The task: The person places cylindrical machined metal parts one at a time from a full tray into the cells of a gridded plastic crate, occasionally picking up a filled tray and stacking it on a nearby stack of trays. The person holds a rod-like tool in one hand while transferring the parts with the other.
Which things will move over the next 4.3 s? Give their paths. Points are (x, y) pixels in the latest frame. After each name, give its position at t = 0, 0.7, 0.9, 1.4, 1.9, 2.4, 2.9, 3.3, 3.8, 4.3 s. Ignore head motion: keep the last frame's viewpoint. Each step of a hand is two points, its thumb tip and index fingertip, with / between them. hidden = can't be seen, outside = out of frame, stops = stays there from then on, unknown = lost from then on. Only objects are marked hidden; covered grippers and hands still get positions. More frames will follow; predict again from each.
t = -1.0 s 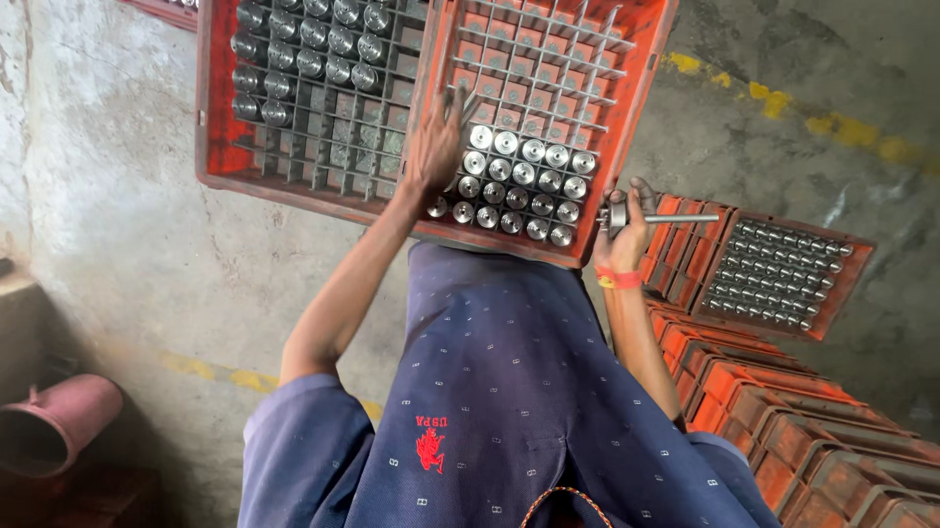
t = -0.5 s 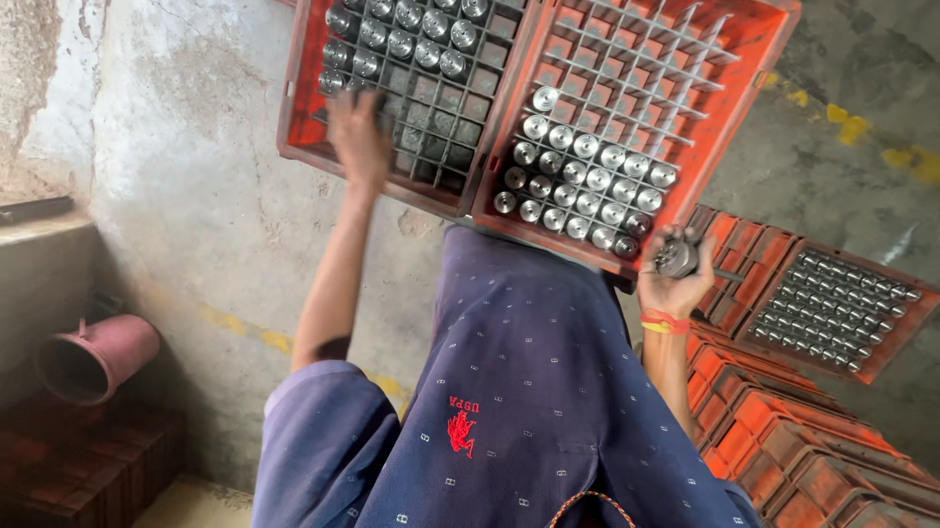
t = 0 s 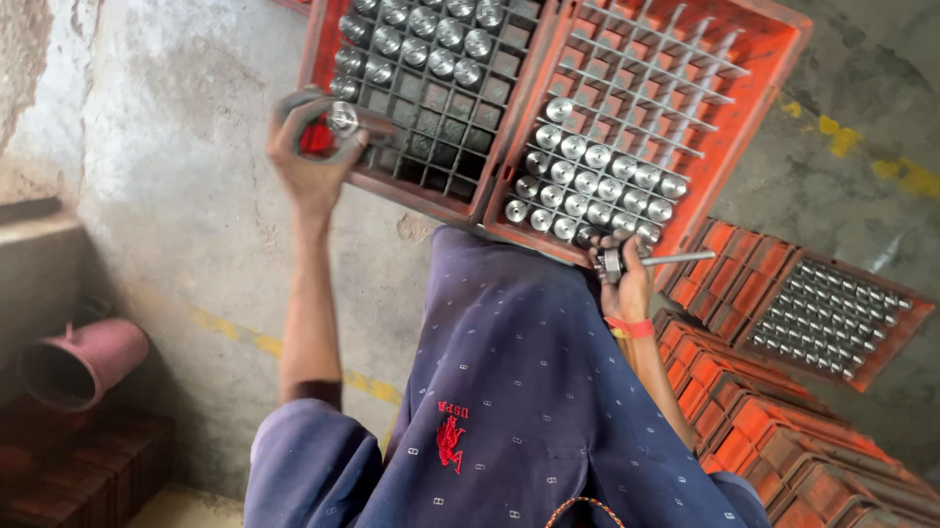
metal rod tool with round head: (643, 261) (640, 260) (643, 262) (711, 274) (691, 293) (660, 256) (634, 245) (651, 268) (719, 268) (696, 290)
cylindrical machined metal part: (342, 119) (577, 272) (586, 280) (565, 125) (585, 122) stops
cylindrical machined metal part: (344, 88) (344, 88) (344, 88) (344, 88) (346, 93) (343, 89) (530, 228) (582, 276) (579, 153) (604, 132)
left hand: (370, 138)/(344, 108) (579, 288)/(582, 255) (589, 299)/(584, 270) (552, 145)/(573, 117) (385, 120)/(375, 90) (358, 100)/(329, 75) (538, 236)/(533, 217) (585, 292)/(588, 265) (574, 173)/(581, 137) (473, 117)/(476, 94)
right hand: (635, 233)/(617, 235) (612, 234)/(611, 224) (613, 243)/(609, 234) (694, 245)/(696, 234) (676, 263)/(677, 254) (640, 235)/(641, 226) (608, 225)/(606, 212) (619, 239)/(615, 230) (700, 240)/(704, 229) (680, 262)/(682, 251)

